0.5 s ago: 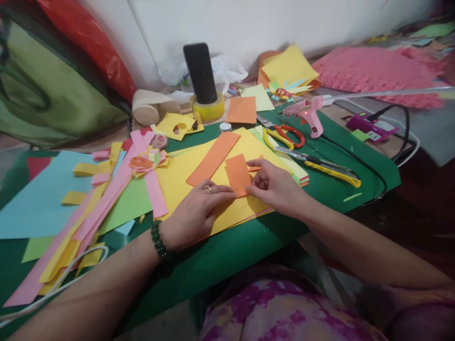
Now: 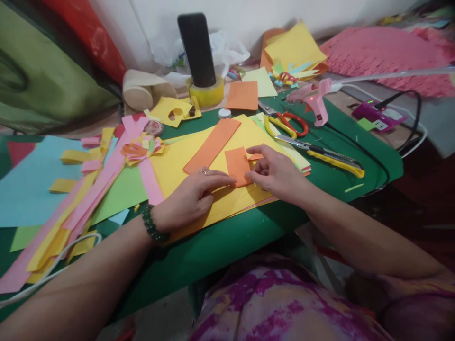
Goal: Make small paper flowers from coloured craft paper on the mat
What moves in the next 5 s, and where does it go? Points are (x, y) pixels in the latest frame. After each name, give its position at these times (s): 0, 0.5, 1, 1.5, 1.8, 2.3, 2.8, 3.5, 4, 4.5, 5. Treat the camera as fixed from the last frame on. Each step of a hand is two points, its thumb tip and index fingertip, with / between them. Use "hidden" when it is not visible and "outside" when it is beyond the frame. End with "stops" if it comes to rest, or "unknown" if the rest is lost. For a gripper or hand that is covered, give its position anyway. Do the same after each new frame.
orange paper rectangle: (237, 166) (237, 166) (237, 165) (237, 163) (236, 163) (236, 164) (239, 165) (238, 176) (239, 175) (232, 178) (232, 174)
left hand: (209, 189)/(238, 185) (220, 193)/(240, 189) (211, 192)/(237, 181) (220, 193)/(238, 187) (216, 193)/(239, 186) (231, 189)/(239, 180) (225, 178)/(233, 177) (233, 183)/(243, 179) (233, 185)/(245, 182) (232, 194)/(248, 193) (221, 172)/(225, 177)
right hand: (247, 175)/(245, 156) (246, 175)/(244, 155) (246, 174)/(243, 157) (248, 175)/(245, 157) (248, 174)/(246, 157) (247, 171)/(248, 157) (252, 164)/(254, 148) (243, 178)/(244, 170) (243, 180)/(247, 183) (239, 192)/(243, 197) (257, 170)/(259, 162)

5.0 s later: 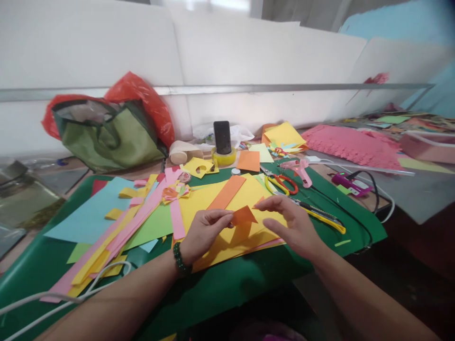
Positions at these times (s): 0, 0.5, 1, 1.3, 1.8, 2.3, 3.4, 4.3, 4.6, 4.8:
orange paper rectangle: (243, 217) (239, 227) (238, 229) (238, 233) (238, 230) (235, 207) (240, 214) stops
yellow and black utility knife: (321, 216) (321, 216) (321, 216) (321, 216) (321, 216) (321, 216) (297, 237) (290, 236) stops
left hand: (236, 215)/(237, 219) (238, 220)/(237, 224) (236, 222)/(236, 229) (241, 228)/(240, 236) (236, 229)/(244, 231) (227, 228)/(244, 222) (241, 230)/(246, 227) stops
right hand: (260, 216)/(261, 210) (240, 222)/(244, 230) (237, 223)/(240, 226) (236, 226)/(244, 231) (240, 223)/(245, 232) (261, 216)/(251, 218) (302, 242)/(294, 234) (295, 240)/(287, 233) stops

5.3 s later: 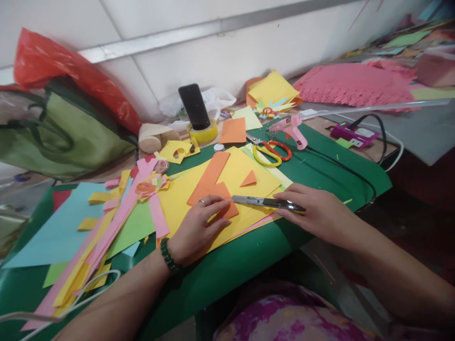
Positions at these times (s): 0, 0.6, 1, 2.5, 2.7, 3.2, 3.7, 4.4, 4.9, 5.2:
yellow and black utility knife: (274, 204) (279, 205) (272, 201) (281, 203) (280, 204) (278, 206) (281, 208) (284, 211) (274, 211) (272, 212)
left hand: (229, 216)/(233, 205) (228, 216)/(233, 207) (228, 216)/(231, 203) (215, 214)/(223, 210) (221, 217)/(228, 212) (225, 220)/(230, 215) (226, 220)/(229, 215) (226, 220)/(229, 214) (224, 219)/(231, 211) (223, 218)/(235, 206)
right hand: (278, 208)/(273, 202) (283, 211)/(276, 204) (277, 206)/(271, 200) (287, 207)/(278, 202) (285, 208)/(278, 202) (284, 210)/(278, 204) (287, 212)/(280, 206) (289, 215)/(281, 209) (279, 214)/(270, 207) (280, 217)/(271, 210)

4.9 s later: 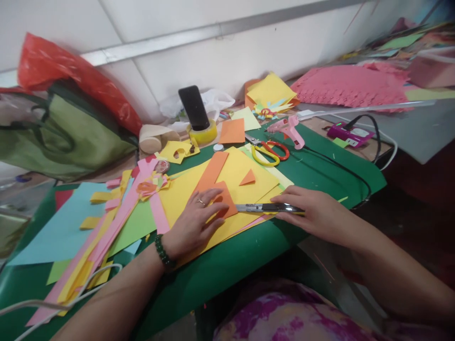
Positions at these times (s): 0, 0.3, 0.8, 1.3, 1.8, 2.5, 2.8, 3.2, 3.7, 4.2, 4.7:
orange paper rectangle: (225, 198) (223, 198) (221, 199) (221, 200) (220, 202) (219, 206) (219, 208) (216, 207) (208, 204) (206, 205) (194, 203)
yellow and black utility knife: (272, 208) (270, 210) (271, 216) (265, 220) (263, 222) (259, 232) (277, 211) (289, 171) (301, 184) stops
left hand: (223, 217)/(230, 209) (222, 216)/(234, 204) (223, 216)/(235, 205) (223, 217)/(235, 205) (223, 243)/(229, 205) unknown
right hand: (277, 212)/(269, 205) (277, 214)/(270, 208) (280, 219)/(272, 213) (276, 224)/(267, 218) (274, 224)/(265, 218) (272, 234)/(258, 228) (288, 215)/(279, 206) (298, 177)/(302, 171) (228, 216)/(229, 217) (226, 208)/(227, 213) (216, 193)/(211, 188)

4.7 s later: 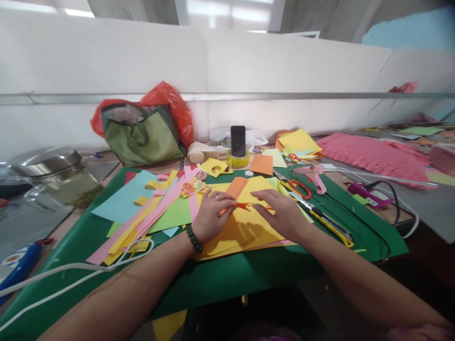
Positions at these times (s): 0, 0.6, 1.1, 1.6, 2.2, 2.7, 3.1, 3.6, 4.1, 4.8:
orange paper rectangle: (239, 206) (222, 198) (224, 194) stops
small folded orange paper piece: hidden (247, 231) (241, 212) (230, 202) (233, 202) (232, 203) (232, 207) (233, 206) (232, 201) (232, 200)
left hand: (234, 206)/(239, 208) (219, 196)/(219, 194) (247, 209)/(241, 217) (236, 200)/(232, 208) (238, 205)/(239, 213) (238, 205)/(237, 215) (237, 209)/(239, 218) (241, 211)/(238, 219) (238, 204)/(232, 214) (236, 198)/(232, 209)
right hand: (254, 205)/(249, 200) (246, 229)/(246, 220) (242, 211)/(237, 198) (234, 204)/(234, 208) (234, 201)/(237, 205) (234, 203)/(238, 206) (232, 205)/(236, 207) (234, 204)/(237, 206) (231, 204)/(238, 207) (233, 199)/(241, 205)

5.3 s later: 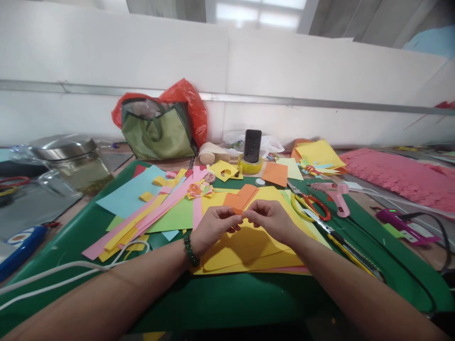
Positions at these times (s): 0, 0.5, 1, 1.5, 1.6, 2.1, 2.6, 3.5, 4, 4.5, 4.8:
small folded orange paper piece: (238, 212) (240, 214) (240, 215) (242, 217) (242, 216) (244, 219) (241, 215) (238, 211) (243, 218) (245, 224) (246, 225)
yellow and black utility knife: (347, 247) (348, 243) (350, 248) (358, 236) (356, 233) (313, 198) (298, 217) stops
scissors with red and yellow handles: (308, 203) (308, 203) (308, 203) (308, 203) (308, 203) (308, 203) (305, 196) (323, 281) (300, 288) (291, 287) (291, 288)
left hand: (249, 217)/(241, 223) (250, 219)/(245, 218) (252, 221)/(243, 223) (252, 221)/(242, 225) (251, 221)/(241, 225) (254, 224)/(245, 228) (251, 221)/(243, 224) (249, 216)/(244, 218) (252, 224)/(251, 224) (255, 232)/(254, 230) (256, 233)/(256, 231)
right hand: (240, 211)/(249, 219) (333, 237)/(331, 233) (348, 249)/(346, 240) (350, 238)/(347, 232) (348, 233)/(346, 227) (302, 205)/(304, 207) (309, 208)/(309, 197) (313, 283)/(295, 251) (295, 305)/(282, 272) (288, 309)/(277, 287) (288, 311)/(276, 292)

